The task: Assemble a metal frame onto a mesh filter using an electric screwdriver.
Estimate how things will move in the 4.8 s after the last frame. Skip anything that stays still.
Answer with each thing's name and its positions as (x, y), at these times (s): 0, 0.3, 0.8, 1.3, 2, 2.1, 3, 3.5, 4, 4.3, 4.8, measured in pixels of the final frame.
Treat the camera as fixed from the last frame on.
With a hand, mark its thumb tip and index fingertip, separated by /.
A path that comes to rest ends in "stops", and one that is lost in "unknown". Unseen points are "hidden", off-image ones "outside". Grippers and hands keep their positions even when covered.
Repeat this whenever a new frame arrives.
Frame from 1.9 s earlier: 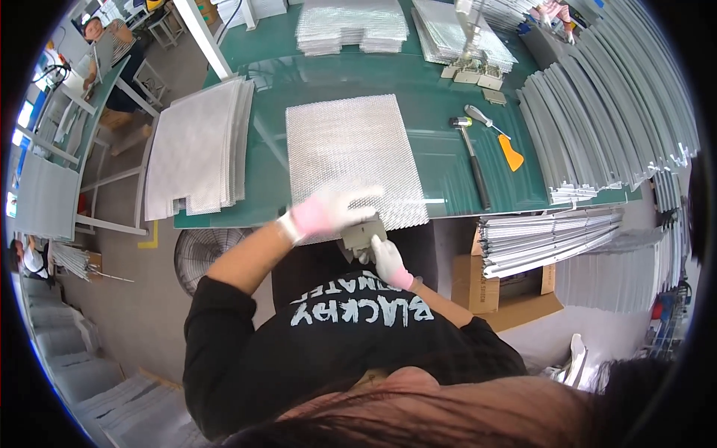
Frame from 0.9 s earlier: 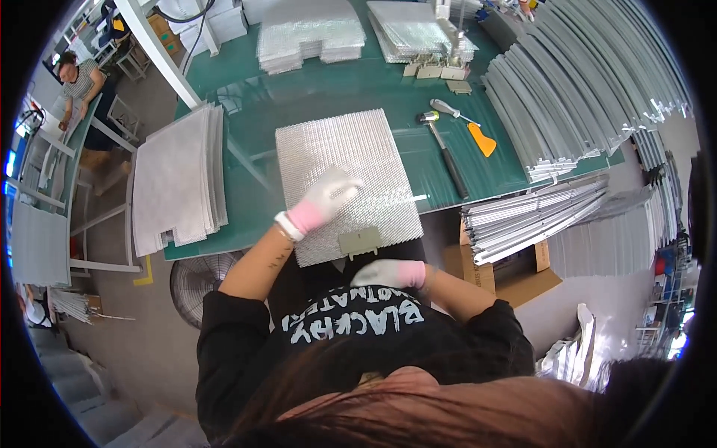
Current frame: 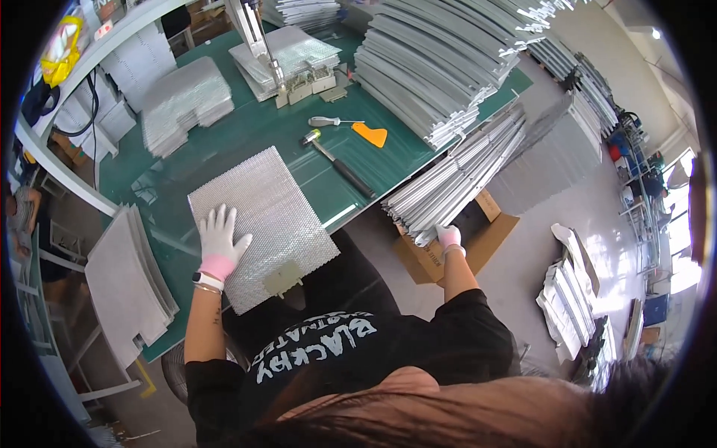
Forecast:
silver mesh filter sheet: (262, 224) (262, 224) (262, 224) (262, 224) (263, 235) (262, 226) (258, 207) (251, 208) (223, 181) (226, 174) (231, 182)
small olive-grey latch plate: (282, 279) (282, 279) (282, 279) (282, 279) (277, 300) (273, 290) (275, 265) (260, 264) (238, 224) (240, 213) (255, 223)
bendable aluminium frame strip: hidden hidden (354, 246) (399, 269) (373, 278) (382, 279) (369, 274) (373, 280) (357, 266) (357, 262) (358, 237)
left hand: (248, 237)/(231, 209) (306, 274)/(301, 247) (226, 293)/(236, 279) (227, 304)/(235, 308) (317, 277)/(332, 266) (315, 264)/(328, 253) (269, 278)/(264, 244) (292, 248)/(304, 241) (275, 189)/(279, 185) (279, 180)/(284, 178) (252, 236)/(256, 222)
right hand: (437, 222)/(446, 224) (438, 213)/(437, 216) (444, 199)/(422, 200) (430, 127)/(419, 139) (332, 219)/(326, 224) (343, 231)/(341, 232) (327, 244)/(323, 218) (328, 237)/(323, 213) (313, 215)/(303, 195) (316, 216)/(305, 193) (297, 186)/(300, 188)

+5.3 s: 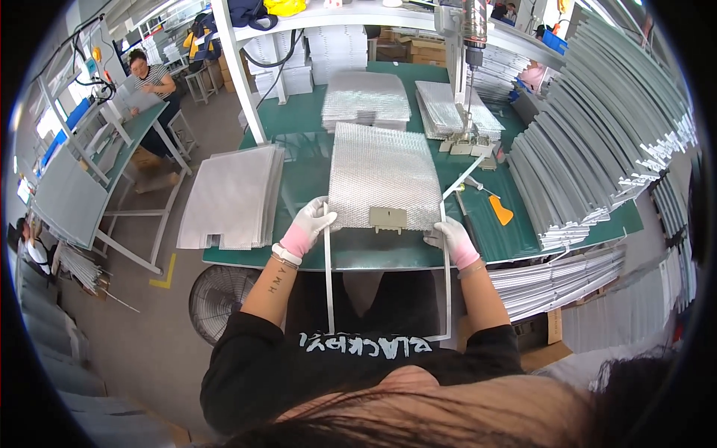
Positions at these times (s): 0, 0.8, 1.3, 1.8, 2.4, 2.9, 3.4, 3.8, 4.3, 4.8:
silver mesh filter sheet: (383, 176) (390, 162) (370, 164) (368, 63) (389, 69) (369, 74) (370, 79) (374, 105) (375, 155) (374, 192)
small olive-grey latch plate: (388, 217) (393, 217) (374, 235) (367, 172) (376, 163) (375, 173) (373, 173) (371, 191) (368, 213) (367, 232)
bendable aluminium frame strip: (447, 286) (453, 285) (442, 296) (452, 249) (439, 210) (437, 212) (435, 214) (430, 222) (435, 207) (430, 224)
left hand: (335, 212)/(335, 198) (340, 212)/(341, 201) (310, 234)/(311, 217) (269, 160)/(268, 131) (310, 162)/(305, 148) (309, 180)/(302, 157) (301, 157)/(296, 136) (309, 178)/(307, 160) (301, 170)/(304, 150) (314, 201)/(315, 187)
right hand: (436, 225)/(430, 220) (443, 225)/(460, 189) (436, 222)/(436, 205) (463, 160)/(508, 115) (447, 153)/(459, 165) (445, 157)/(451, 148) (447, 155)/(452, 147) (440, 182)/(443, 169) (449, 168)/(451, 150) (437, 201)/(439, 188)

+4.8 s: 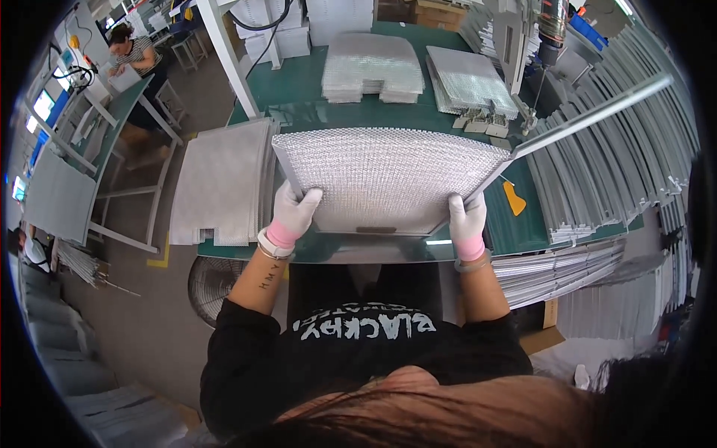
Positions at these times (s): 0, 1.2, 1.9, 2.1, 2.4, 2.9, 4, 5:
silver mesh filter sheet: (384, 181) (381, 285) (382, 181) (381, 185) (381, 183) (379, 255) (385, 217) (387, 293)
bendable aluminium frame strip: (445, 222) (454, 251) (453, 209) (452, 209) (452, 207) (447, 221) (522, 195) (453, 248)
left hand: (316, 192)/(317, 175) (323, 246)/(326, 237) (336, 233)/(329, 220) (336, 237)/(329, 218) (322, 229)/(319, 190) (320, 268)/(327, 260) (301, 225)/(298, 224) (380, 242)/(386, 234)
right hand: (453, 194)/(456, 179) (485, 296)/(485, 288) (479, 146)/(479, 154) (477, 147)/(478, 156) (478, 142)/(479, 153) (498, 236)/(495, 233) (489, 203)/(477, 205) (483, 308)/(475, 296)

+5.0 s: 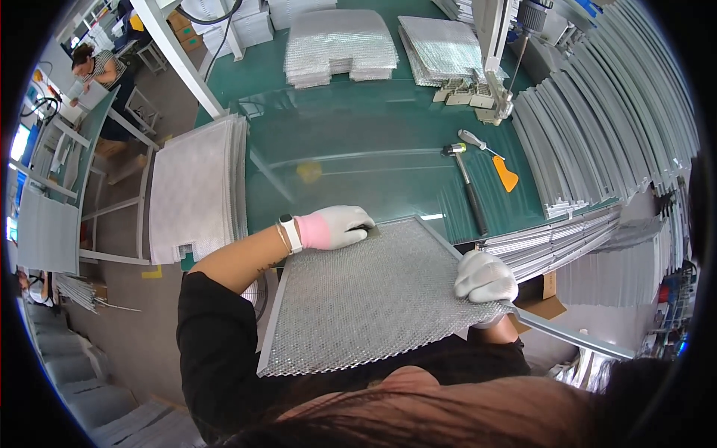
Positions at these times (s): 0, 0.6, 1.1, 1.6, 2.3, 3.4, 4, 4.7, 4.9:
silver mesh filter sheet: (375, 296) (374, 298) (369, 285) (372, 201) (357, 196) (340, 216) (325, 216) (315, 214) (318, 212)
small olive-grey latch plate: (371, 233) (359, 238) (361, 235) (359, 239) (356, 245) (343, 258) (332, 263) stops
bendable aluminium frame strip: (444, 242) (444, 245) (445, 237) (522, 165) (452, 199) (316, 165) (283, 157) (275, 152) (289, 154)
left hand: (365, 235)/(371, 225) (375, 222)/(376, 218) (371, 207)/(378, 203) (270, 219)/(265, 207) (262, 176)/(257, 166) (275, 192)/(276, 183) (269, 166)/(217, 157) (252, 164)/(218, 142) (261, 167)/(227, 152)
right hand: (479, 316)/(470, 300) (487, 317)/(469, 300) (479, 289)/(470, 276) (461, 166)/(459, 157) (469, 160)/(458, 121) (418, 190)/(352, 174) (379, 175)/(314, 151) (371, 171)/(306, 153) (361, 164)/(312, 144)

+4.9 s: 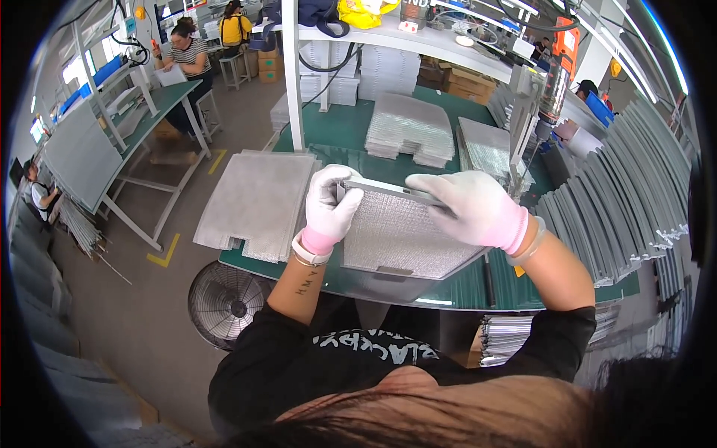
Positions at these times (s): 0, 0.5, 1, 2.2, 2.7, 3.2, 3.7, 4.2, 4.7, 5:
silver mesh filter sheet: (398, 233) (399, 245) (399, 241) (395, 199) (400, 199) (399, 199) (397, 199) (401, 198) (404, 196) (387, 196)
small olive-grey latch plate: (394, 271) (396, 271) (397, 271) (355, 187) (356, 184) (355, 182) (355, 186) (359, 181) (362, 178) (366, 175)
bendable aluminium frame strip: (392, 188) (371, 196) (384, 199) (410, 173) (413, 171) (412, 170) (410, 174) (415, 172) (415, 169) (358, 168)
black-handled mallet with yellow tip: (487, 276) (487, 276) (487, 276) (586, 233) (526, 251) (505, 254) (495, 265) stops
orange electric screwdriver with grey screw feeder: (557, 76) (557, 76) (557, 76) (557, 76) (557, 76) (557, 76) (557, 76) (554, 126) (545, 132) (528, 118)
left hand: (360, 193)/(344, 172) (357, 204)/(344, 187) (354, 203)/(348, 189) (481, 233)/(467, 216) (477, 229)/(475, 203) (480, 224)/(482, 199) (482, 225)/(472, 218) (488, 221)/(480, 220) (486, 223)/(483, 217) (489, 221)/(484, 214)
right hand: (439, 205)/(415, 184) (374, 208)/(387, 193) (403, 216)/(417, 202) (567, 271)/(581, 237) (540, 281)/(548, 249) (503, 280)/(509, 251) (556, 122)/(584, 98) (568, 98)/(566, 95) (548, 117)/(531, 118) (537, 126)/(500, 101)

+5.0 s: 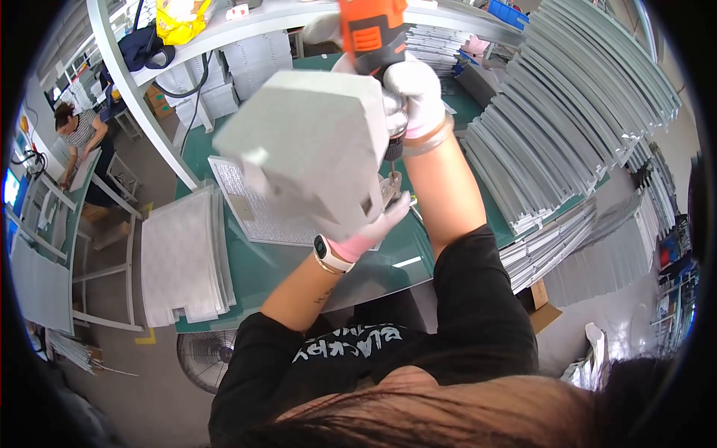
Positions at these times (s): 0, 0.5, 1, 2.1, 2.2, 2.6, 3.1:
silver mesh filter sheet: (272, 218) (280, 200) (299, 199) (360, 307) (390, 323) (397, 332) (398, 330)
small olive-grey latch plate: (241, 207) (245, 202) (253, 193) (351, 276) (381, 307) hidden hidden
bendable aluminium frame strip: (230, 204) (276, 165) (294, 168) (412, 298) (401, 297) (408, 312) (407, 311)
orange electric screwdriver with grey screw feeder: (379, 65) (371, 56) (395, 36) (417, 99) (419, 119) (447, 162) (435, 196)
left hand: (402, 194)/(393, 189) (403, 195)/(389, 176) (400, 214)/(391, 194) (336, 277)/(325, 274) (366, 302)/(353, 299) (379, 316)/(370, 303) (383, 316)/(373, 305)
right hand: (398, 72)/(333, 58) (361, 54)/(327, 51) (376, 63)/(359, 61) (424, 90)/(382, 54) (419, 120)/(385, 65) (442, 184)/(417, 112) (407, 241)/(393, 173)

